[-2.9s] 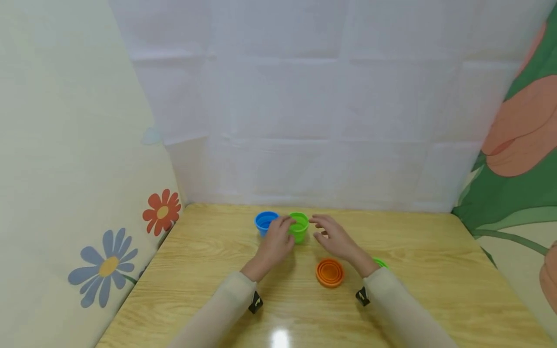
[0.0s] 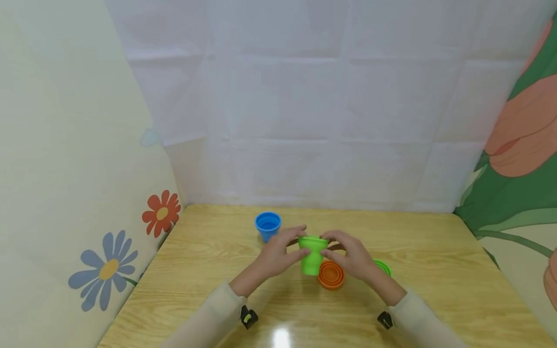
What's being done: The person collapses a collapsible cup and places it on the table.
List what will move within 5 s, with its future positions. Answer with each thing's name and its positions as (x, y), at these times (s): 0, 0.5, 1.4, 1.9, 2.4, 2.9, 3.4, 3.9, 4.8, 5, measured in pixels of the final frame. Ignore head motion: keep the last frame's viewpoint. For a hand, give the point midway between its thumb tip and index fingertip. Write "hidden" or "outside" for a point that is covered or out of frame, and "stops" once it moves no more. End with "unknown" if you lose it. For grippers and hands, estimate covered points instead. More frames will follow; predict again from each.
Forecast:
green collapsible cup: (312, 254) (315, 271) (319, 274) stops
left hand: (292, 244) (293, 256) (296, 266) (296, 264) (296, 262) (297, 261) (295, 263) (294, 263) (293, 257) (294, 262)
right hand: (302, 245) (308, 255) (306, 265) (306, 263) (306, 262) stops

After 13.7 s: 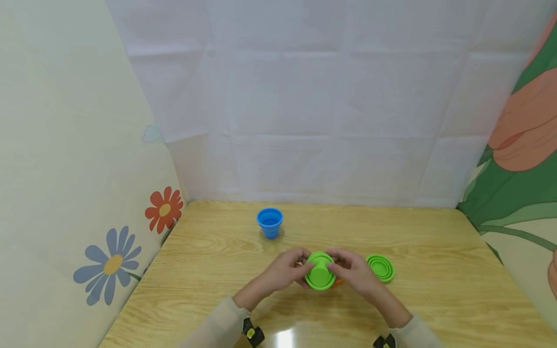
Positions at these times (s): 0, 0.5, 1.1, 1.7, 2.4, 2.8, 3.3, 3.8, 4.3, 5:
green collapsible cup: (320, 271) (321, 269) (319, 269) (314, 263) (314, 265) (301, 267) (287, 269) (278, 272) (274, 272) (273, 274)
left hand: (297, 262) (297, 257) (295, 257) (290, 264) (286, 263) (273, 253) (261, 257) (254, 260) (250, 261) (245, 242)
right hand: (306, 258) (308, 253) (308, 256) (309, 257) (304, 255) (292, 256) (277, 260) (271, 262) (266, 262) (268, 248)

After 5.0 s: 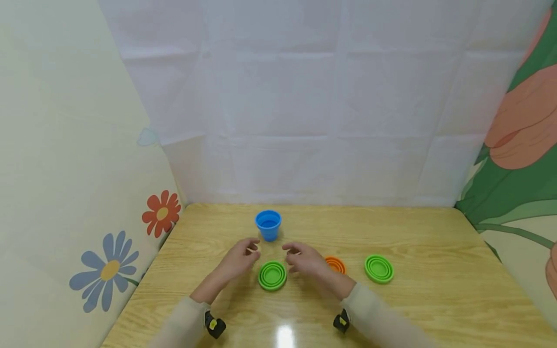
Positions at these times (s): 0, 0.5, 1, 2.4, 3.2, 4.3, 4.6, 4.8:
blue collapsible cup: (268, 225) (268, 225) (269, 225) (302, 253) (312, 271) (318, 276) (320, 281) (322, 284)
left hand: (243, 244) (244, 221) (246, 220) (280, 241) (288, 260) (293, 264) (295, 267) (299, 269)
right hand: (267, 250) (257, 223) (255, 222) (288, 241) (298, 261) (307, 261) (308, 267) (307, 268)

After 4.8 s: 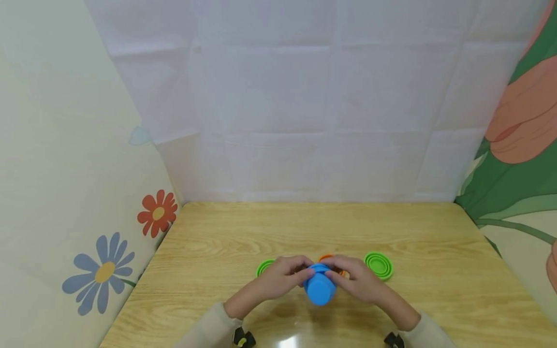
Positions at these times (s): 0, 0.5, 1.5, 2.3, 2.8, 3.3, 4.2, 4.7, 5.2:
blue collapsible cup: (319, 284) (316, 273) (316, 266) (320, 264) (319, 265) (319, 264) (319, 252) stops
left hand: (297, 268) (290, 259) (291, 250) (295, 248) (295, 252) (294, 253) (292, 242) (295, 244) (295, 248)
right hand: (304, 267) (309, 259) (307, 256) (307, 248) (305, 250) (305, 249) (309, 242) (308, 239) (305, 245)

